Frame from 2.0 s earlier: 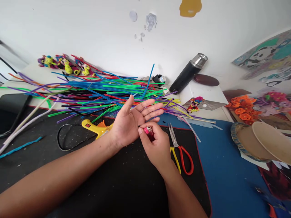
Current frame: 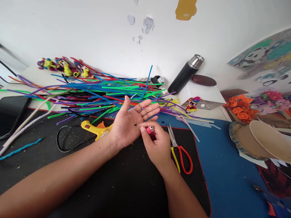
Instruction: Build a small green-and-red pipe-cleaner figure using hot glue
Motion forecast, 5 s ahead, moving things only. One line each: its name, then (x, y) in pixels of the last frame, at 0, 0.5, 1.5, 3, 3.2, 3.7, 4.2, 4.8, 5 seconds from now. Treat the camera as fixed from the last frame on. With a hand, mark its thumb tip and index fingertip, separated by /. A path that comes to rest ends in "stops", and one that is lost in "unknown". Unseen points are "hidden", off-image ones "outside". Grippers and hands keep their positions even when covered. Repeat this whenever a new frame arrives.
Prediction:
pink lighter: (151, 131) (147, 132) (148, 132) (151, 131) (156, 129) (149, 132) stops
left hand: (130, 93)/(150, 101) (130, 92)/(150, 102) (130, 95)/(152, 104) (129, 93)/(151, 101) (124, 92)/(149, 98) (123, 92)/(149, 97) (130, 93)/(151, 104) (134, 96)/(153, 106) (135, 97)/(153, 107)
right hand: (142, 128)/(139, 128) (139, 129)/(136, 127) (140, 129)/(137, 127) (143, 128)/(140, 125) (147, 125)/(145, 125) (141, 128)/(138, 128) stops

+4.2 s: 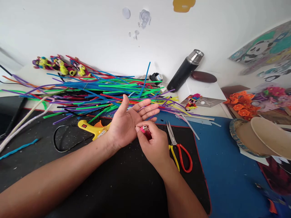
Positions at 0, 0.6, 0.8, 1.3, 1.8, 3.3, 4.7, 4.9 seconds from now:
left hand: (126, 91)/(149, 101) (131, 94)/(151, 104) (132, 95)/(151, 105) (126, 93)/(147, 101) (124, 90)/(146, 98) (124, 90)/(147, 99) (121, 92)/(147, 97) (120, 93)/(147, 97)

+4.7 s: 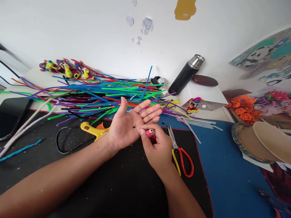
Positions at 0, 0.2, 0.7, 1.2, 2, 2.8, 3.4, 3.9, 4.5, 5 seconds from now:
pink lighter: (151, 134) (150, 134) (145, 135) (145, 135) (145, 134) (145, 133) (148, 134) (143, 137) (145, 135) (146, 135)
left hand: (123, 95)/(149, 100) (122, 96)/(149, 101) (125, 97)/(151, 103) (130, 99)/(152, 108) (131, 100)/(153, 109) (132, 102)/(154, 111) (124, 97)/(149, 100) (125, 97)/(148, 101) (125, 98)/(149, 103) (127, 98)/(150, 104)
right hand: (142, 130)/(140, 130) (141, 132)/(139, 129) (138, 134)/(134, 129) (139, 132)/(134, 129) (139, 133)/(135, 131) (140, 132)/(137, 130) (141, 131)/(137, 131) (136, 134)/(131, 131) (138, 132)/(135, 127) (139, 133)/(136, 126)

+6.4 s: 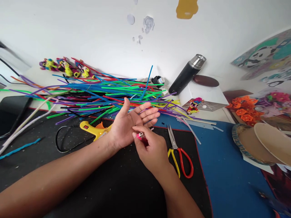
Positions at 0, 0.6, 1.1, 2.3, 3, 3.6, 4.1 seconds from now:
pink lighter: (141, 136) (148, 134) (147, 134) (150, 133) (152, 131) stops
left hand: (126, 97)/(150, 102) (125, 96)/(149, 100) (124, 96)/(148, 99) (120, 92)/(146, 98) (122, 94)/(146, 99) stops
right hand: (135, 134)/(131, 128) (140, 131)/(137, 128) (140, 131)/(136, 128) (143, 130)/(139, 128) (145, 127)/(142, 126) stops

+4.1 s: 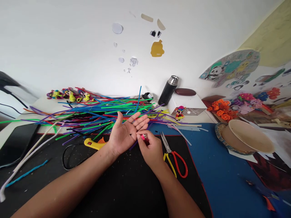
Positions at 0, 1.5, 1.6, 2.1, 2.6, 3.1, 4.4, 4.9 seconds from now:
pink lighter: (145, 137) (141, 139) (141, 139) (140, 140) (140, 140) (148, 134) (155, 143) (156, 142)
left hand: (120, 111)/(139, 113) (124, 110)/(140, 115) (125, 110)/(141, 116) (127, 111)/(143, 119) (129, 112)/(144, 120) (116, 104)/(132, 110) (116, 105)/(129, 109) (120, 106)/(129, 109)
right hand: (139, 135)/(136, 135) (135, 137)/(133, 136) (135, 138)/(133, 136) (134, 140)/(133, 137) (135, 139)/(133, 139) (141, 132)/(141, 134) (151, 143)/(151, 144) (152, 143)/(151, 144)

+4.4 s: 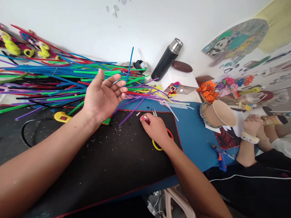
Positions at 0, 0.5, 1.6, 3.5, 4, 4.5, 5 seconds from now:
pink lighter: (145, 119) (146, 118) (149, 129) (144, 107) stops
left hand: (99, 69)/(118, 77) (104, 70)/(118, 76) (126, 122)/(127, 124) (142, 102)/(132, 104) (141, 104)/(134, 106) (140, 103)/(131, 104) (138, 106)/(132, 107)
right hand: (142, 119)/(141, 120) (143, 119)/(142, 120) (142, 127)/(140, 128) (136, 102)/(131, 104) (136, 102)/(135, 106) (136, 101)/(136, 107) (135, 103)/(137, 108)

